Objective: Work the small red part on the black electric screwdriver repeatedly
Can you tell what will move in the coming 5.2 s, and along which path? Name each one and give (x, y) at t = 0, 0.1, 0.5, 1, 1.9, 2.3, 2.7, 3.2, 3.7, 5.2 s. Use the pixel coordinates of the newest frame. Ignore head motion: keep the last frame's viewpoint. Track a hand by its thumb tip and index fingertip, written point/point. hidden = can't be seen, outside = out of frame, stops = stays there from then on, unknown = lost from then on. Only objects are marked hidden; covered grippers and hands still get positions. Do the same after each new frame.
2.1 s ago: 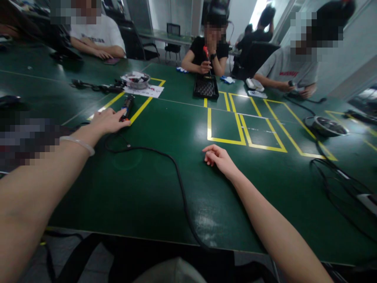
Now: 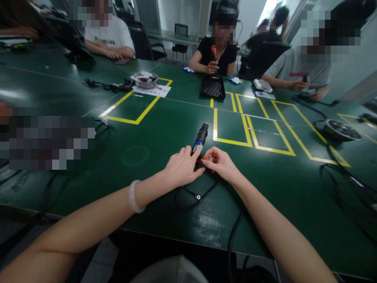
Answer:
black corded electric screwdriver: (199, 144) (198, 143) (199, 144) (199, 143) (200, 143) (200, 143) (199, 143) (165, 126) (138, 109) (179, 134)
left hand: (203, 167)/(202, 147) (201, 169)/(201, 146) (199, 168)/(199, 146) (199, 169)/(199, 146) (200, 169)/(201, 146) (203, 167)/(201, 146) (200, 164)/(199, 143) (168, 141)/(164, 124) (143, 122)/(135, 112) (185, 150)/(180, 136)
right hand: (201, 162)/(206, 159) (203, 161)/(208, 158) (203, 165)/(207, 160) (203, 167)/(208, 162) (201, 166)/(204, 162) (204, 164)/(204, 162) (209, 158)/(206, 156) (213, 153)/(211, 154) (213, 154)/(211, 155) (200, 160)/(198, 155)

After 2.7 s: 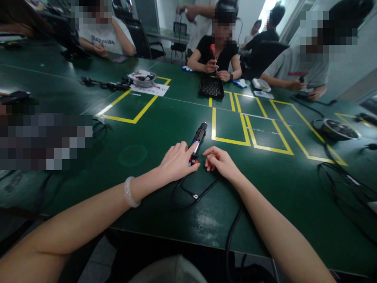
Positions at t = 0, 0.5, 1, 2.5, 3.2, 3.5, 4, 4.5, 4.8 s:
black corded electric screwdriver: (197, 142) (163, 125) (135, 108) (176, 133) (195, 143) stops
left hand: (198, 163)/(197, 142) (166, 140)/(162, 124) (141, 121)/(133, 111) (183, 149)/(178, 135) (200, 164)/(199, 149) (198, 168)/(198, 147) stops
right hand: (207, 157)/(204, 156) (212, 153)/(210, 154) (211, 153)/(209, 155) (198, 160)/(196, 154) (198, 162)/(201, 161) (204, 159)/(207, 158) (202, 164)/(203, 162) (200, 164)/(201, 160) (198, 164)/(202, 162)

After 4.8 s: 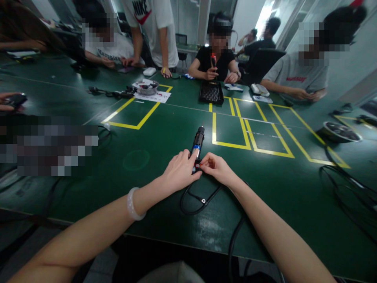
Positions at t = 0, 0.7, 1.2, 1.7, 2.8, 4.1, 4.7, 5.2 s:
black corded electric screwdriver: (197, 147) (195, 145) (166, 131) (140, 117) (144, 122) (198, 148) stops
left hand: (199, 171)/(199, 151) (193, 165)/(192, 145) (168, 147)/(164, 130) (145, 130)/(137, 119) (150, 131)/(142, 122) (201, 168)/(198, 150) (198, 173)/(198, 151) (199, 174)/(198, 152)
right hand: (200, 168)/(203, 165) (207, 161)/(204, 159) (211, 157)/(208, 158) (210, 158)/(208, 159) (209, 158)/(206, 159) (199, 167)/(200, 166) (201, 167)/(204, 166) (200, 170)/(203, 168)

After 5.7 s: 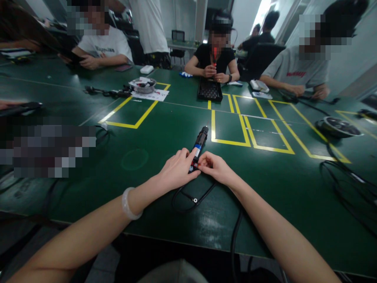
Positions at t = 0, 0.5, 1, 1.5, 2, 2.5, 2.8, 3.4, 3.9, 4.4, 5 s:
black corded electric screwdriver: (198, 146) (196, 146) (159, 126) (133, 112) (132, 112) (145, 121) (170, 133) (196, 145) stops
left hand: (198, 171)/(198, 150) (195, 166)/(195, 145) (161, 140)/(156, 126) (138, 124)/(129, 116) (137, 121)/(127, 112) (151, 132)/(144, 123) (173, 148)/(169, 135) (198, 163)/(198, 147) (200, 172)/(199, 150) stops
right hand: (197, 167)/(200, 165) (204, 160)/(203, 157) (209, 155)/(208, 155) (209, 156)/(207, 156) (207, 157)/(206, 158) (208, 154)/(209, 159) (201, 159)/(202, 161) (196, 164)/(197, 162) (201, 165)/(204, 162) (200, 168)/(204, 164) (199, 167)/(202, 163)

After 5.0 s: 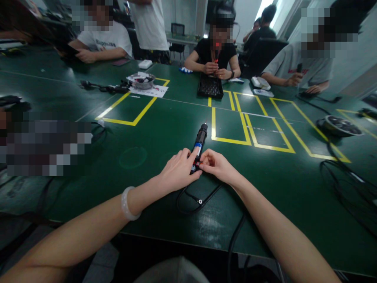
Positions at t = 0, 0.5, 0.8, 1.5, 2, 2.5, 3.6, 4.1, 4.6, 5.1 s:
black corded electric screwdriver: (199, 145) (199, 144) (197, 145) (161, 127) (137, 111) (136, 111) (192, 141) (196, 143) stops
left hand: (199, 171)/(199, 149) (201, 167)/(199, 147) (197, 166)/(197, 145) (163, 142)/(159, 125) (140, 125)/(133, 113) (141, 122)/(133, 110) (195, 160)/(193, 142) (199, 164)/(197, 145) (196, 169)/(196, 146) (196, 169)/(196, 146)
right hand: (198, 166)/(202, 162) (201, 162)/(202, 161) (203, 158)/(204, 158) (208, 154)/(208, 154) (208, 155)/(207, 157) (207, 156)/(206, 157) (196, 162)/(194, 158) (197, 161)/(202, 160) (201, 165)/(204, 162) (199, 165)/(202, 163)

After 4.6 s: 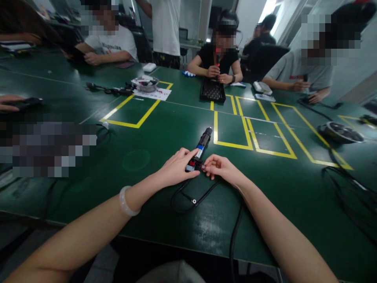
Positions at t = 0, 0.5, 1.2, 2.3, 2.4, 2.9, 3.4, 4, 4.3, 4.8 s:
black corded electric screwdriver: (201, 147) (200, 148) (201, 148) (195, 143) (190, 139) (146, 117) (134, 111) (155, 123) (179, 136) (199, 145)
left hand: (198, 173)/(199, 150) (198, 173)/(199, 150) (198, 172)/(199, 150) (193, 164)/(193, 142) (188, 159)/(187, 138) (148, 129)/(142, 117) (142, 122)/(132, 112) (162, 136)/(160, 128) (187, 155)/(187, 142) (203, 167)/(205, 152)
right hand: (204, 170)/(207, 166) (202, 170)/(205, 167) (198, 168)/(203, 166) (221, 152)/(220, 156) (221, 152)/(220, 156) (218, 153)/(217, 157) (217, 155)/(216, 158) (214, 154)/(213, 158) (202, 163)/(201, 160) (201, 166)/(205, 164)

